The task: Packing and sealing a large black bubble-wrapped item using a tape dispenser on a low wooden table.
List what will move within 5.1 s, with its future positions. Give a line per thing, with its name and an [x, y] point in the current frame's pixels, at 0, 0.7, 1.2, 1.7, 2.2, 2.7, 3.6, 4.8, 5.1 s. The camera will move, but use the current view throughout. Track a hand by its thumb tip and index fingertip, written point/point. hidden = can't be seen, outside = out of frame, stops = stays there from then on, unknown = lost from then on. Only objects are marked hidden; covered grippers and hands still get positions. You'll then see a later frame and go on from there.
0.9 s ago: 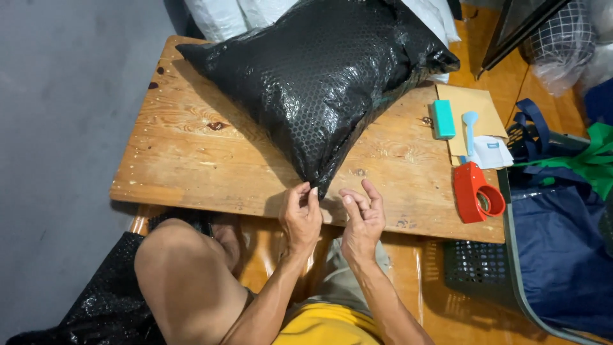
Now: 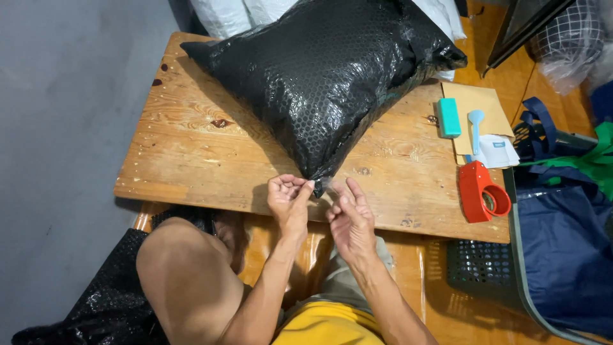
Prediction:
small piece of clear tape: [323, 183] [316, 184] [309, 182] [312, 181] [311, 180] [313, 181] hidden hidden hidden
left hand: [311, 183]/[291, 178] [309, 182]/[297, 178] [301, 179]/[289, 175] [308, 180]/[291, 177] [306, 179]/[290, 178] [308, 180]/[291, 180] [299, 179]/[271, 175] [304, 176]/[298, 176] [310, 178]/[306, 179]
right hand: [341, 197]/[351, 179] [330, 200]/[340, 180] [321, 198]/[333, 178] [321, 197]/[332, 180] [322, 200]/[330, 183] [314, 205]/[330, 179] [311, 176]/[329, 176] [300, 175]/[330, 122] [310, 186]/[346, 143]

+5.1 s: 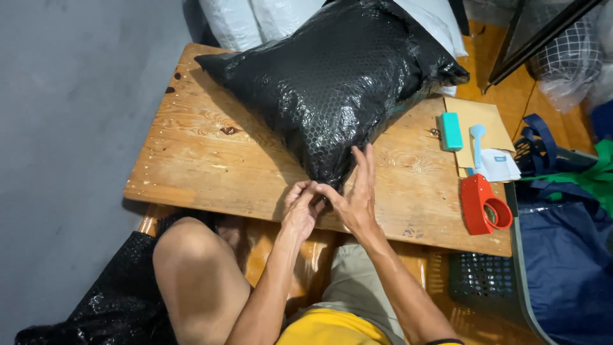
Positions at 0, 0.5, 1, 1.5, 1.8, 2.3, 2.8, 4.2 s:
large black bubble-wrapped package: [333, 79] [332, 78] [338, 78] [341, 80] [347, 82] [352, 91] [355, 94] [326, 110]
left hand: [316, 182]/[312, 184] [314, 181]/[314, 183] [315, 198]/[316, 189] [318, 201]/[312, 189] [320, 186]/[303, 184] [329, 192]/[306, 181] [325, 197]/[290, 183] [168, 127]/[156, 121]
right hand: [316, 191]/[353, 149] [328, 180]/[358, 160] [330, 183]/[358, 164] [326, 186]/[355, 165] [330, 189]/[356, 164] [330, 207]/[354, 171] [328, 209]/[353, 174] [393, 222]/[421, 197]

